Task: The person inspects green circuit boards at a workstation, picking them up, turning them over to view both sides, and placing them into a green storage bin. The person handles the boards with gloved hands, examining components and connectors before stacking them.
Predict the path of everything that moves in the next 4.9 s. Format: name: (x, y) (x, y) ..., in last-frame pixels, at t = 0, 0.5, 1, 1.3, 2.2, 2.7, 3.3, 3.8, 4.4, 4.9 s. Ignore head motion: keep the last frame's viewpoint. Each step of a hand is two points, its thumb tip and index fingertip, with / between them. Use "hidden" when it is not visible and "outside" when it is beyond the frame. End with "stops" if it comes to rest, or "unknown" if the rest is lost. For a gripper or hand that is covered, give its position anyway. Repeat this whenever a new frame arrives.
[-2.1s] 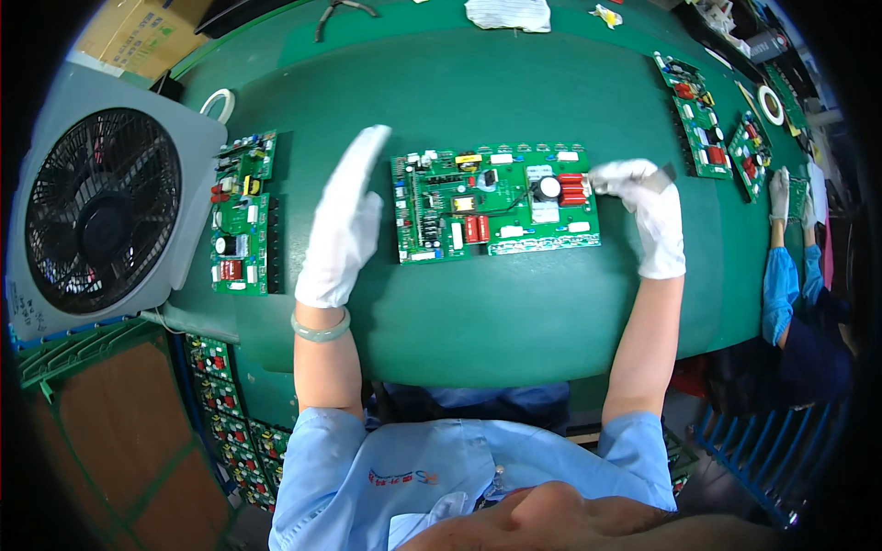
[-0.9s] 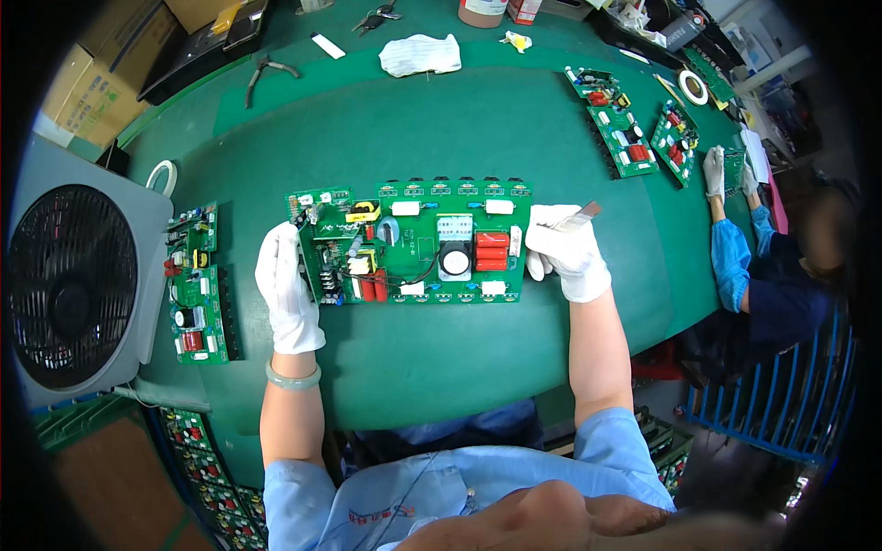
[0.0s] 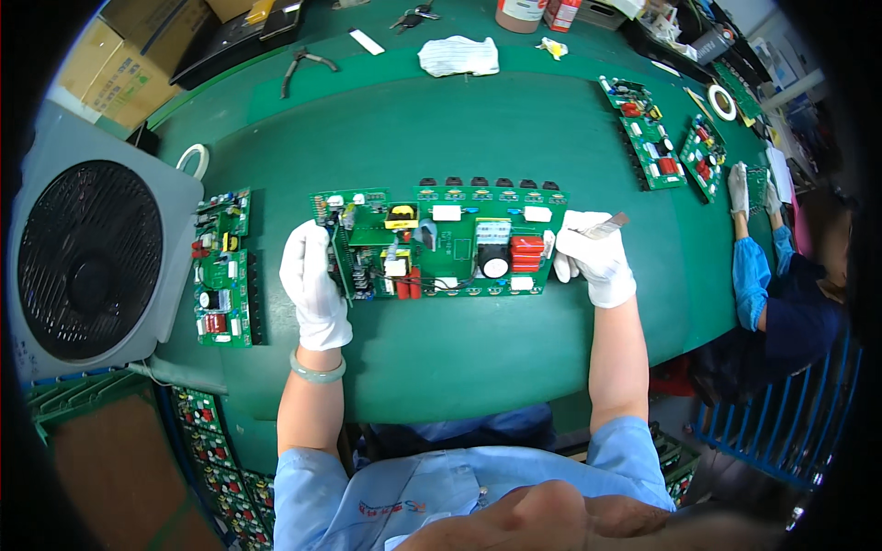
green circuit board with red capacitors: (441, 240) (436, 238) (437, 247) (434, 248) (440, 244) (438, 244) (428, 236) (448, 221) (403, 261) (394, 257)
metal tweezers: (602, 227) (595, 223) (574, 226) (561, 222) hidden hidden hidden hidden hidden (470, 272)
left hand: (315, 233)/(325, 222) (315, 235)/(322, 225) (335, 219)/(342, 216) (344, 217)/(350, 214) (390, 226)/(357, 192) (379, 209)/(329, 198) (375, 204)/(386, 182) (417, 217)/(414, 194) (399, 225)/(406, 217) (390, 226)/(391, 207)
right hand: (556, 235)/(545, 238) (553, 229)/(551, 242) (537, 237)/(534, 240) (539, 238)/(537, 244) (524, 253)/(514, 219) (530, 260)/(520, 234) (490, 268)/(473, 246) (513, 235)/(501, 211) (493, 261)/(490, 241) (488, 283)/(474, 251)

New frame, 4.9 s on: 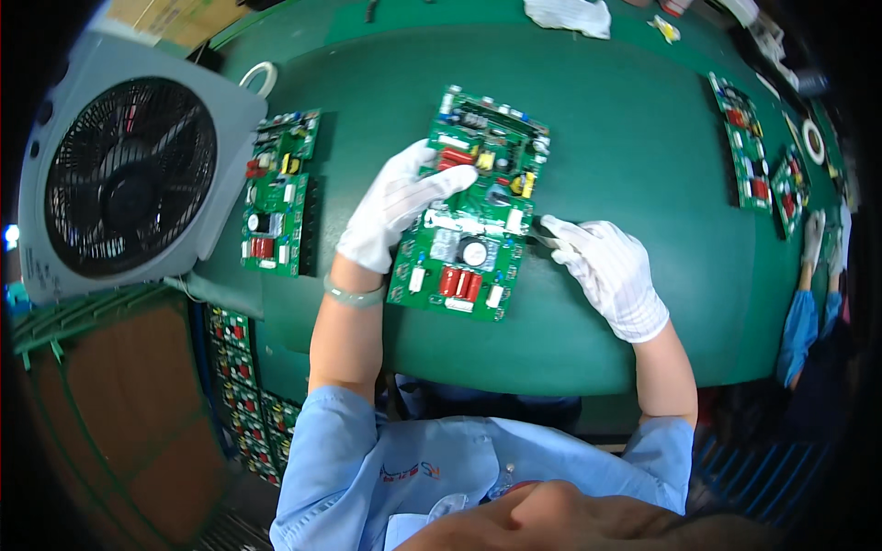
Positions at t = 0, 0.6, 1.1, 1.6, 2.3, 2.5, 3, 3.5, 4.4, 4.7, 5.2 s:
green circuit board with red capacitors: (471, 207) (471, 205) (467, 210) (469, 214) (468, 215) (467, 214) (465, 215) (466, 215) (467, 215) (469, 213) (492, 209)
metal tweezers: (549, 241) (533, 264) (532, 263) (533, 262) (532, 262) (532, 261) (534, 261) (535, 260) (551, 250) (577, 226) (616, 219)
left hand: (474, 173)/(477, 152) (464, 176)/(460, 158) (462, 179)/(455, 158) (465, 182)/(457, 159) (465, 184)/(455, 162) (460, 183)/(452, 160) (462, 184)/(451, 163) (459, 185)/(450, 160) (461, 183)/(451, 161) (467, 181)/(458, 157) (472, 195)/(465, 151)
right hand: (564, 257)/(557, 219) (551, 274)/(549, 250) (551, 278)/(543, 244) (555, 279)/(548, 245) (560, 279)/(552, 246) (554, 276)/(548, 244) (556, 275)/(552, 245) (558, 275)/(555, 245) (573, 268)/(571, 231) (587, 243)/(566, 200) (595, 226)/(574, 193)

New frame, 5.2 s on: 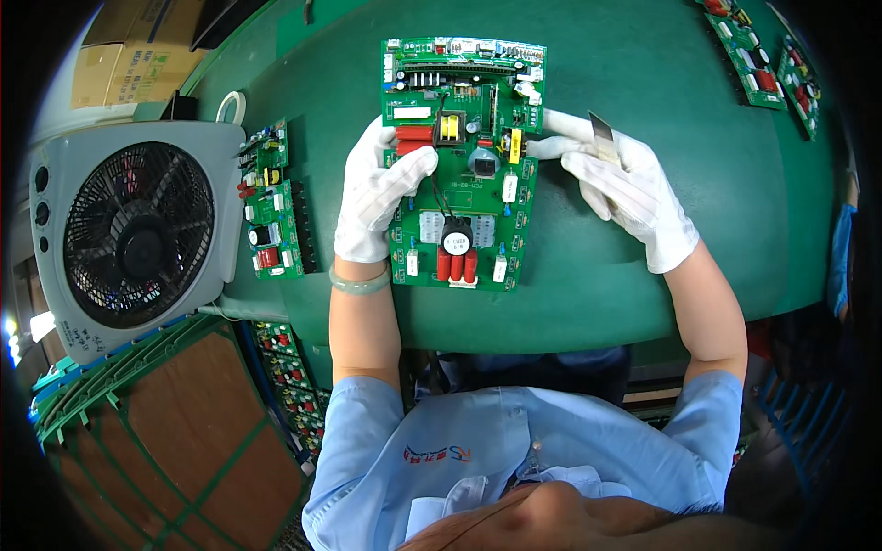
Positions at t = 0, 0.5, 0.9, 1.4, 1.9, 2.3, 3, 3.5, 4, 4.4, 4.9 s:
green circuit board with red capacitors: (462, 165) (459, 174) (458, 178) (461, 179) (460, 179) (469, 174) (458, 168) (403, 162) (327, 193) (327, 193) (335, 197)
green circuit board with red capacitors: (271, 201) (271, 201) (271, 201) (271, 201) (271, 201) (271, 201) (271, 201) (271, 201) (271, 201) (271, 200) (274, 219)
metal tweezers: (604, 142) (607, 168) (604, 167) (607, 167) (605, 168) (605, 168) (583, 143) (613, 97) (605, 98) (596, 96) (592, 93)
left hand: (435, 157)/(422, 115) (425, 190)/(413, 133) (428, 193)/(414, 137) (429, 194)/(415, 142) (435, 196)/(418, 144) (434, 200)/(423, 143) (398, 141)/(341, 110) (454, 207)/(414, 158) (245, 194)/(228, 184) (287, 177)/(267, 177) (306, 194)/(291, 200)
right hand: (579, 155)/(551, 126) (566, 174)/(538, 135) (566, 177)/(539, 136) (568, 175)/(540, 138) (567, 178)/(538, 139) (568, 175)/(540, 140) (561, 154)/(538, 125) (595, 103)/(570, 85) (589, 104)/(567, 88) (585, 110)/(562, 95) (582, 107)/(557, 91)

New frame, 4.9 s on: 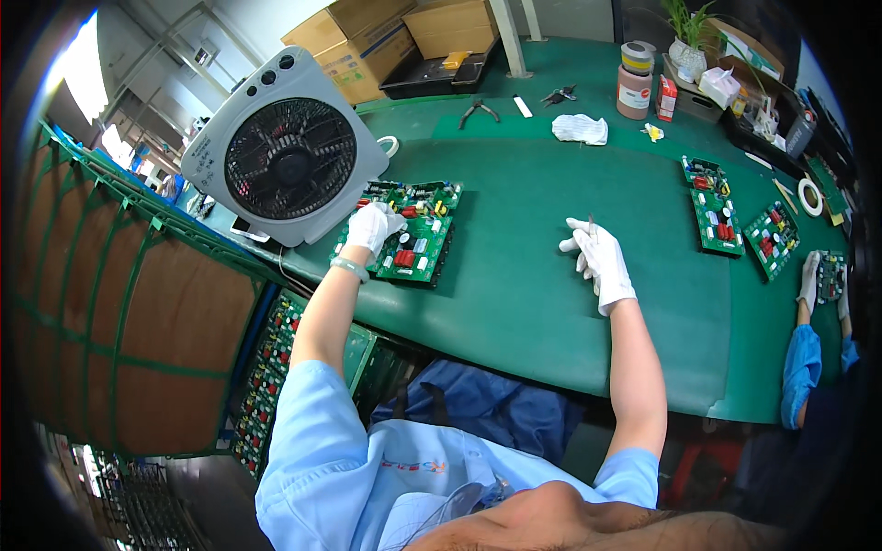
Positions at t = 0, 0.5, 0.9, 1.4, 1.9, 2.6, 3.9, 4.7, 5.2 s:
green circuit board with red capacitors: (420, 234) (287, 345) (338, 345) (341, 344) stops
green circuit board with red capacitors: (369, 227) (274, 355) (314, 366) (321, 375) (332, 379) (328, 380) (326, 386) stops
left hand: (405, 222)/(391, 221) (268, 329)/(271, 336) (318, 341)/(319, 350) (321, 345)/(323, 358) (317, 362)/(311, 361) (357, 396)/(334, 376) (316, 419)/(314, 430) (332, 382)/(328, 380) (333, 387)/(331, 387)
right hand: (581, 232)/(573, 223) (583, 229)/(576, 223) (606, 224)/(602, 215) (610, 227)/(609, 217) (617, 224)/(615, 214) (618, 225)/(619, 214) (619, 224)/(620, 215) stops

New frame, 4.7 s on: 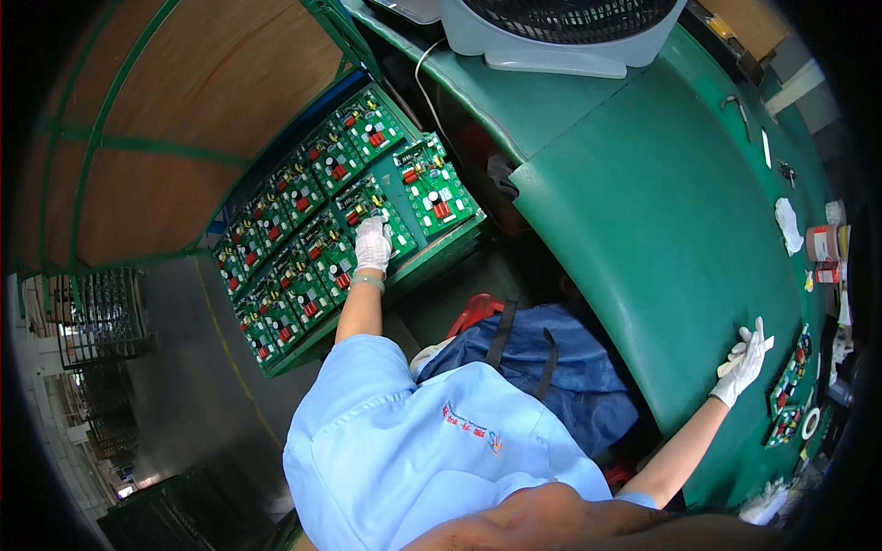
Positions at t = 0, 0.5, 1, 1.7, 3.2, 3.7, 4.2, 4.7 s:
green-framed hinged rack shelf: (193, 131) (193, 131) (193, 131) (193, 131) (211, 105) (192, 150) (201, 185) (242, 254)
left hand: (388, 226)/(384, 221) (387, 232)/(384, 231) (415, 201)/(400, 186) (447, 226)/(433, 188) (129, 77)/(124, 59) (136, 117)/(129, 99) (212, 179)/(188, 167) (318, 269)/(318, 256)

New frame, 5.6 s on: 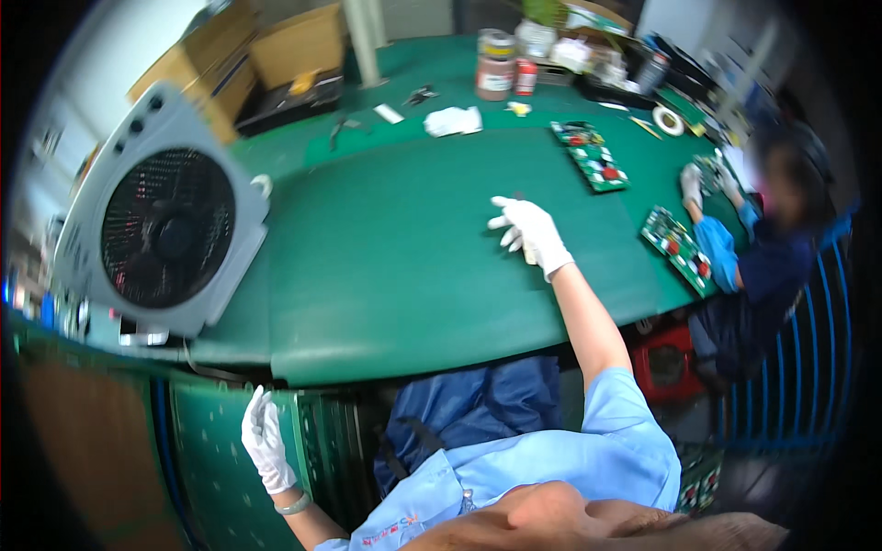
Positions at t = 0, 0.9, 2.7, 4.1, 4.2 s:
green circuit board with red capacitors: (590, 154) (563, 174) (465, 217) (471, 221) (471, 221)
left hand: (269, 408)/(260, 392) (438, 230)/(439, 221) (403, 225)/(404, 216) (390, 229)/(396, 222) (388, 230)/(395, 224)
right hand: (509, 207)/(497, 203) (550, 183)/(563, 180) (540, 205)/(533, 203) stops

